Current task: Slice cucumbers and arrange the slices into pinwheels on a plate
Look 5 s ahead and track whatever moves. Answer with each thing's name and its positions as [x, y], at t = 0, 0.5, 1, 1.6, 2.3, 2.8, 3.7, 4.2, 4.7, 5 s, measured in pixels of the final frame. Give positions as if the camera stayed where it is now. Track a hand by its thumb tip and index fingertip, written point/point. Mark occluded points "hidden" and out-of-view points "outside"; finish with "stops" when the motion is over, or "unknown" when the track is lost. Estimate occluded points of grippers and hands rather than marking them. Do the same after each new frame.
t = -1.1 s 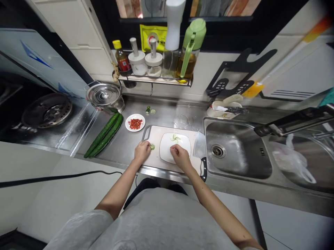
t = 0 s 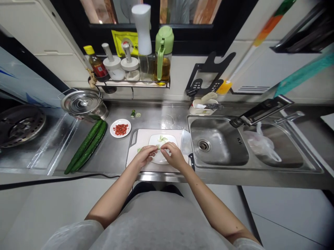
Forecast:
thin cucumber slice: [159, 147] [158, 147] [165, 154] [172, 150] stops
left hand: [159, 147]/[157, 150] [159, 147]/[157, 149] [166, 150]/[164, 152] [172, 148]/[170, 148] stops
right hand: [162, 150]/[161, 150] [161, 150]/[160, 151] [168, 153]/[167, 155] [174, 150]/[173, 151] [175, 150]/[175, 150] [175, 152]/[174, 152] [174, 151]/[174, 151] [174, 151]/[174, 151] [176, 151]/[175, 149] [177, 149]/[176, 149]

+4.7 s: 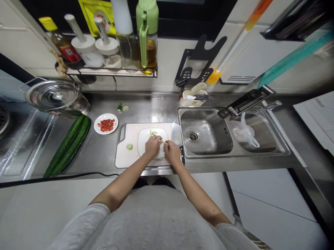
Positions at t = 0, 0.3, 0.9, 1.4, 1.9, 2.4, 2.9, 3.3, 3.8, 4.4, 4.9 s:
right hand: [166, 144]/[166, 142] [167, 142]/[167, 142] [165, 141]/[165, 142] [164, 138]/[165, 138] [163, 137]/[165, 136] [165, 135]/[165, 134] [166, 137]/[163, 135] [164, 138]/[163, 138] [163, 139]/[162, 138] [166, 135]/[165, 134] [166, 142]/[166, 143]

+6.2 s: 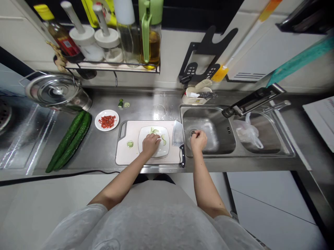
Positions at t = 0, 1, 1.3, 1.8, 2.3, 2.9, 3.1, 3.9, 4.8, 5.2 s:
thin cucumber slice: hidden [130, 143] [129, 143] [133, 146] [141, 146] [154, 149] [158, 152] [163, 139] stops
left hand: [159, 139]/[160, 138] [128, 143]/[128, 142] [130, 142]/[128, 142] [131, 141]/[133, 140] [138, 140]/[142, 148] [154, 148]/[151, 149] [158, 152]/[155, 152] [161, 140]/[159, 142] [161, 139]/[161, 137] [163, 139]/[161, 140]
right hand: [196, 134]/[195, 132] [190, 140]/[190, 136] [170, 142]/[169, 138] [136, 144]/[137, 145] [143, 144]/[144, 146] [155, 146]/[158, 147] [160, 149]/[162, 151] [166, 137]/[165, 137] [168, 135]/[168, 134] [169, 139]/[171, 139]

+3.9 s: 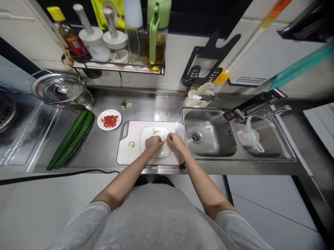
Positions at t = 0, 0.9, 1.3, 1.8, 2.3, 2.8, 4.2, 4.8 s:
left hand: [163, 141]/[161, 143] [163, 140]/[162, 138] [165, 139]/[163, 141] [166, 139]/[163, 141] [166, 139]/[164, 141] [166, 138]/[163, 141] [128, 144]/[127, 142] [130, 144]/[130, 142]
right hand: [168, 138]/[167, 138] [170, 136]/[170, 136] [171, 140]/[173, 141] [172, 140]/[172, 141] [173, 139]/[172, 141] [174, 137]/[173, 139] [183, 145]/[182, 145] [179, 145]/[178, 144]

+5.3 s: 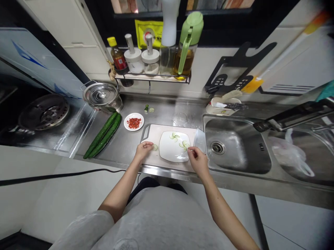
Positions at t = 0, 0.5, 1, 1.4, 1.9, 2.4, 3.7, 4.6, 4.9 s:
thin cucumber slice: [154, 146] [166, 148] [170, 150] [172, 152] [173, 154] [173, 157] [172, 155] stops
left hand: [155, 145]/[153, 144] [165, 146]/[162, 147] [170, 148]/[167, 152] [172, 150]/[170, 151] [173, 151]/[171, 150] [171, 154]/[170, 155] [172, 153]/[172, 152] stops
right hand: [189, 150]/[187, 150] [170, 148]/[169, 150] [172, 151]/[171, 152] [174, 152]/[173, 155] [176, 152]/[175, 156] [176, 156]/[174, 158] stops

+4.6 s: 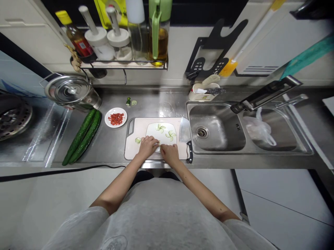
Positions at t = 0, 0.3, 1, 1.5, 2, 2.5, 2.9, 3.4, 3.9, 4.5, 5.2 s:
thin cucumber slice: hidden hidden hidden hidden [138, 140] [138, 140] [138, 140] [137, 140] [138, 140] [137, 140] [134, 135]
left hand: [159, 144]/[159, 143] [159, 144]/[159, 143] [159, 145]/[159, 143] [152, 140]/[152, 139] [135, 141]/[134, 139] [137, 140]/[137, 140] [137, 139]/[137, 138] [134, 140]/[137, 138] [134, 140]/[137, 138] [133, 139]/[136, 138] [131, 138]/[133, 135]
right hand: [162, 148]/[161, 148] [161, 148]/[161, 149] [161, 148]/[162, 149] [167, 145]/[165, 142] [190, 139]/[189, 136] [182, 141]/[181, 139] [167, 139]/[166, 139] [167, 142]/[166, 141] [157, 141]/[155, 141] [142, 140]/[139, 138] [137, 134]/[136, 135]

